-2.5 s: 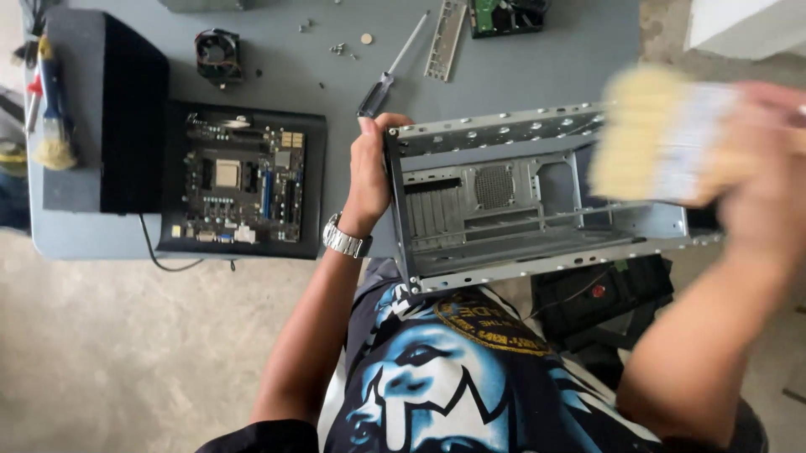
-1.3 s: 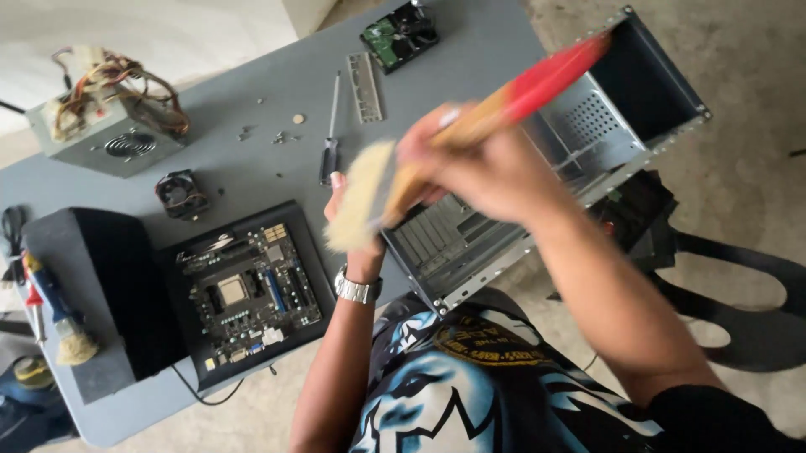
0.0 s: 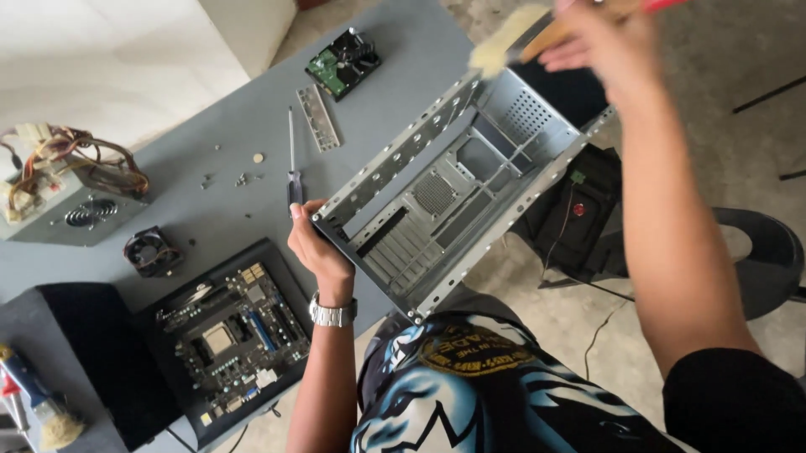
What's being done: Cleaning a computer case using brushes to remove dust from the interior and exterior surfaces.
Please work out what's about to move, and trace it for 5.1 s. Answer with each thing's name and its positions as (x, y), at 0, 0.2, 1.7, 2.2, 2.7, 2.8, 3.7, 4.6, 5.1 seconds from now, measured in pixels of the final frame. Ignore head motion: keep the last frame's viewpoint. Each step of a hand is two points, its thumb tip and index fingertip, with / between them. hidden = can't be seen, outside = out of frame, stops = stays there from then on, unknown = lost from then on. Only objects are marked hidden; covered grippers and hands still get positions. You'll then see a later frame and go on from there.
open metal computer case: (463, 176) (470, 170) (476, 169) (475, 170) (471, 165) (471, 171) (464, 174) (475, 164) (458, 179)
wide wooden brush with red tip: (573, 28) (628, 32) (625, 225) (601, 247) (532, 304) (541, 265) (568, 134) outside outside
left hand: (291, 211)/(334, 204) (291, 213)/(333, 204) (325, 214)/(329, 206) (307, 212)/(334, 220) (289, 215)/(330, 205) (291, 214)/(333, 206) (307, 210)/(328, 205) (303, 200)/(332, 210) (291, 211)/(308, 218)
right hand: (568, 5)/(566, 8) (624, 10)/(609, 22) (640, 209)/(627, 199) (597, 258)/(593, 242) (528, 314)/(514, 301) (549, 271)/(544, 255) (551, 128)/(543, 133) (586, 2)/(580, 10) (600, 33)/(592, 41)

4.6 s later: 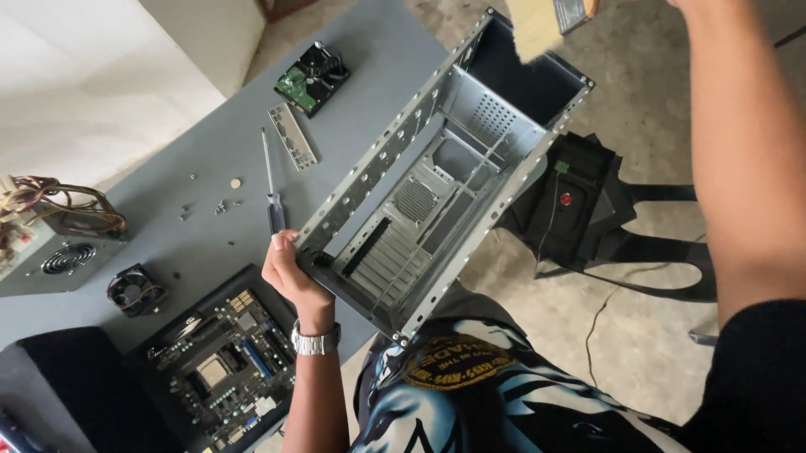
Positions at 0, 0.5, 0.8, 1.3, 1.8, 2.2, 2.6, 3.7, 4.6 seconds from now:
open metal computer case: (443, 182) (429, 198) (426, 200) (432, 198) (432, 193) (435, 193) (431, 193) (429, 207) (415, 212)
wide wooden brush with red tip: (579, 10) (627, 8) (624, 47) (439, 201) (468, 173) (401, 254) (406, 207) (448, 131) (460, 118)
left hand: (271, 238)/(303, 244) (262, 249)/(280, 254) (268, 250)/(282, 263) (266, 254)/(275, 257) (254, 249)/(287, 254) (255, 251)/(288, 258) (255, 252)/(287, 256) (255, 256)/(282, 254) (252, 249)/(280, 261)
right hand: (520, 29)/(517, 35) (547, 48)/(540, 55) (608, 12)/(593, 25) (447, 187)/(464, 187) (432, 177)/(436, 178) (365, 265)/(363, 261) (389, 207)/(419, 234) (444, 129)/(483, 137) (448, 123)/(459, 122)

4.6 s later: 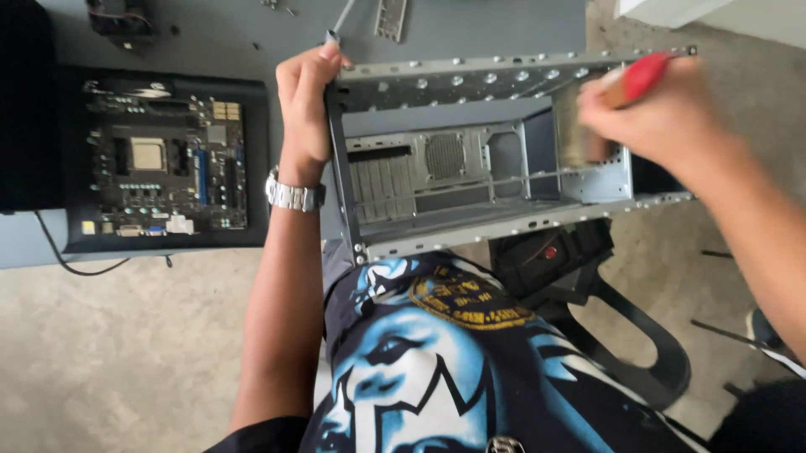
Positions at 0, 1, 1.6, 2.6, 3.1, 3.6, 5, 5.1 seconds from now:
open metal computer case: (514, 151) (500, 153) (522, 158) (593, 145) (569, 144) (561, 139) (535, 144) (527, 144)
wide wooden brush with red tip: (607, 103) (575, 126) (699, 102) (725, 121) (744, 107) (737, 105) (704, 130) (714, 134)
left hand: (330, 42)/(340, 84) (332, 46)/(334, 86) (330, 55)/(345, 83) (637, 69)/(599, 37) (624, 68)/(578, 76) (619, 67)/(575, 75) (630, 69)/(583, 77) (634, 68)/(583, 76)
right hand: (593, 98)/(600, 106) (569, 99)/(599, 140) (650, 87)/(659, 95) (772, 101)/(735, 98) (785, 70)/(744, 84) (744, 80)/(713, 128) (691, 115)/(680, 129) (693, 121)/(699, 123)

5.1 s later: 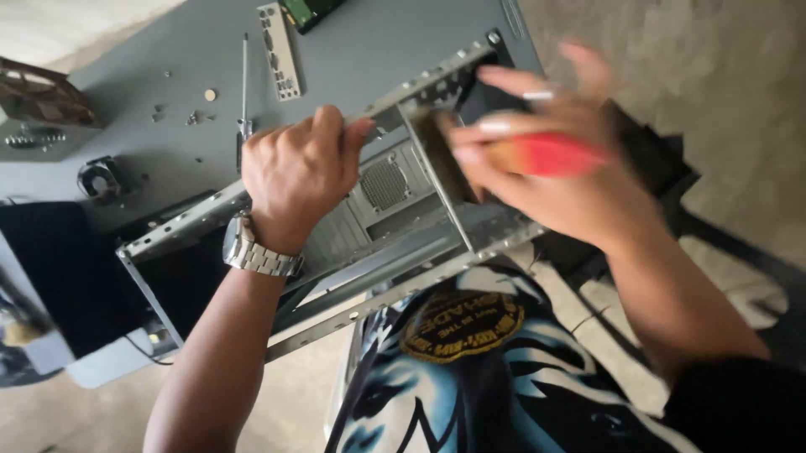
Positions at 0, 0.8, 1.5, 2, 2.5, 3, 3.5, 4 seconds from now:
open metal computer case: (353, 211) (337, 207) (341, 208) (351, 200) (345, 183) stops
wide wooden brush with red tip: (497, 154) (467, 167) (472, 178) (564, 78) (199, 198) outside (41, 378) (125, 80)
small blue and yellow brush: (10, 312) (10, 312) (10, 312) (10, 312) (10, 312) outside (44, 377) (730, 152)
left hand: (364, 125)/(331, 150) (357, 128)/(323, 143) (361, 125)/(327, 144) (332, 113)/(302, 104) (2, 312)/outside outside (80, 334)/outside (39, 34)/(25, 62)
right hand: (464, 149)/(469, 151) (445, 162)/(443, 152) (449, 169)/(444, 165) (552, 32)/(569, 29) (282, 250)/(171, 189) (20, 376)/outside (24, 396)/(30, 398) (749, 148)/(691, 112)

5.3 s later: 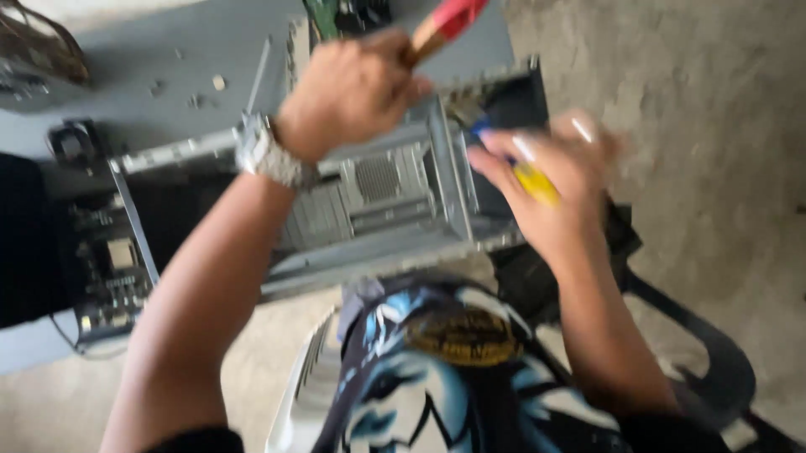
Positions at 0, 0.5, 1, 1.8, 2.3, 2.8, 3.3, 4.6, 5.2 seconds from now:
small blue and yellow brush: (501, 148) (479, 153) (490, 142) (503, 153) (490, 147) (479, 156) (500, 148) (483, 151) (505, 163)
left hand: (430, 82)/(398, 88) (431, 83)/(405, 73) unknown
right hand: (471, 169)/(490, 151) (485, 167)/(486, 178) (478, 142)/(483, 153) (503, 142)/(494, 143) (482, 155)/(484, 156) (480, 158)/(478, 163) (497, 143)/(492, 149) (487, 166)/(486, 163) (497, 174)/(494, 164)

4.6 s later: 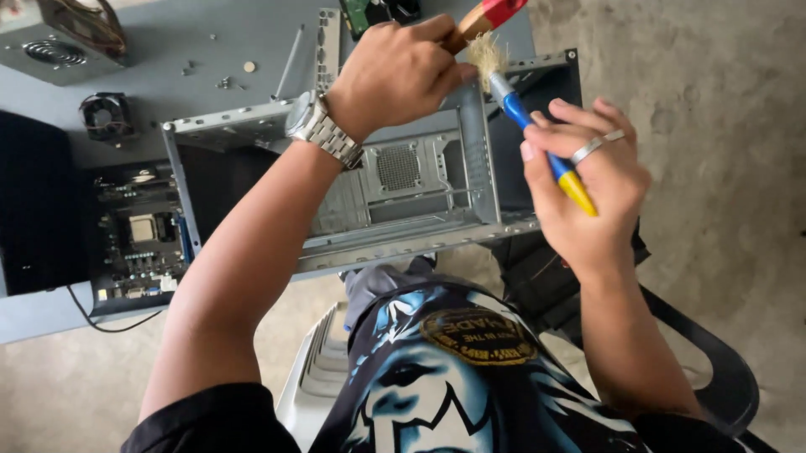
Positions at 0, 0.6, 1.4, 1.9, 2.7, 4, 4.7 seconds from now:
open metal computer case: (380, 176) (385, 176) (383, 182) (387, 182) (395, 157) (398, 168) (392, 151)
wide wooden brush with red tip: (469, 28) (459, 37) (463, 39) (465, 38) (347, 26) (352, 35) (346, 6)
small blue and yellow brush: (529, 126) (541, 146) (512, 139) (525, 145) (407, 132) (364, 151) (450, 109)
left hand: (475, 68)/(432, 77) (454, 77)/(428, 88) (457, 68)/(433, 85) (456, 68)/(428, 88) (359, 77)/(360, 92) (359, 87)/(361, 95) (362, 56)/(350, 70)
right hand: (531, 141)/(531, 138) (532, 156)/(530, 146) (509, 143)/(507, 142) (518, 148)/(515, 144) (406, 148)/(404, 148) (365, 155)/(372, 164) (435, 113)/(435, 112)

